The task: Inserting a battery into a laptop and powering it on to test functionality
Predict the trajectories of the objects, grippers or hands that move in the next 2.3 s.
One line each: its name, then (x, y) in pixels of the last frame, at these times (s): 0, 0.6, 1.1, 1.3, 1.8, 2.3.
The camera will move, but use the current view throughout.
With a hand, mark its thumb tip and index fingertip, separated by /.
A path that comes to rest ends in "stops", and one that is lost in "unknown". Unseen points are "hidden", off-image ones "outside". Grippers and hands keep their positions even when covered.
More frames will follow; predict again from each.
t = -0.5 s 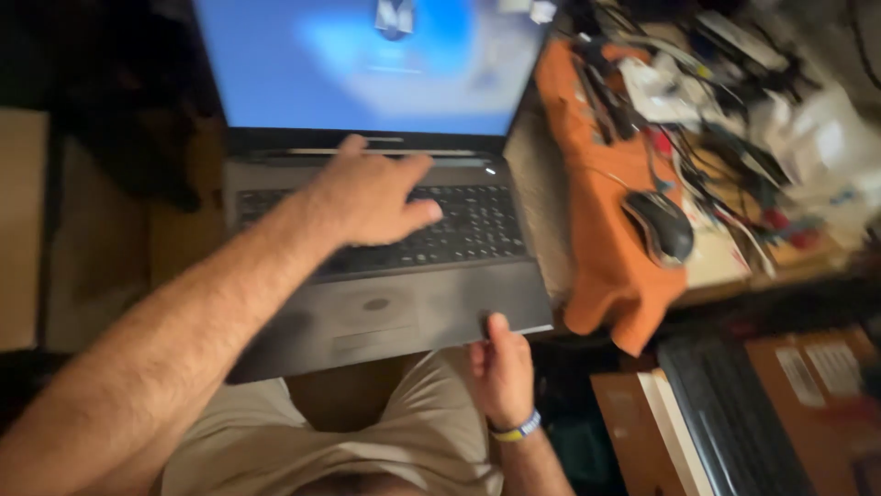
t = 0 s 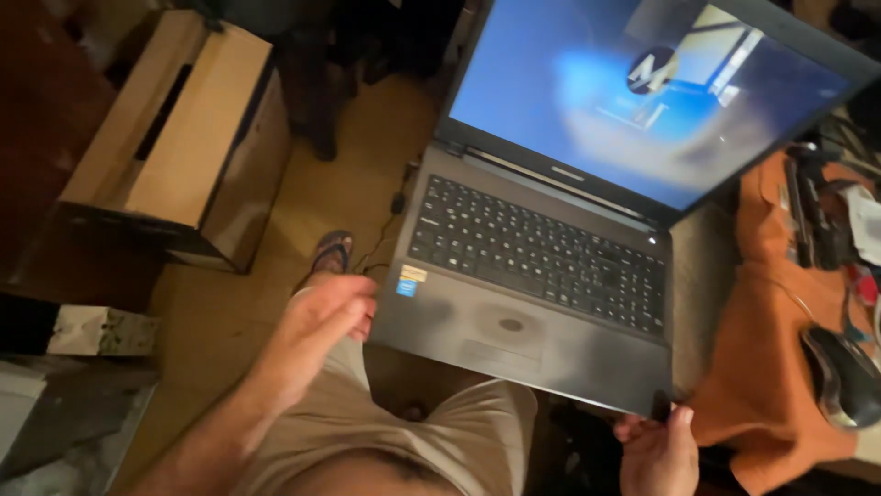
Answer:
open black laptop: (548, 231) (545, 223) (574, 165) (591, 134) (659, 116) (600, 183)
left hand: (361, 306)/(372, 285) (395, 304)/(413, 295) (402, 226)/(420, 223) (419, 188)/(447, 196) (451, 134)/(464, 152) (443, 224)/(450, 228)
right hand: (684, 410)/(665, 399) (678, 395)/(662, 403) (747, 358)/(722, 382) (800, 323)/(770, 350) (878, 303)/(843, 327) (756, 345)/(728, 359)

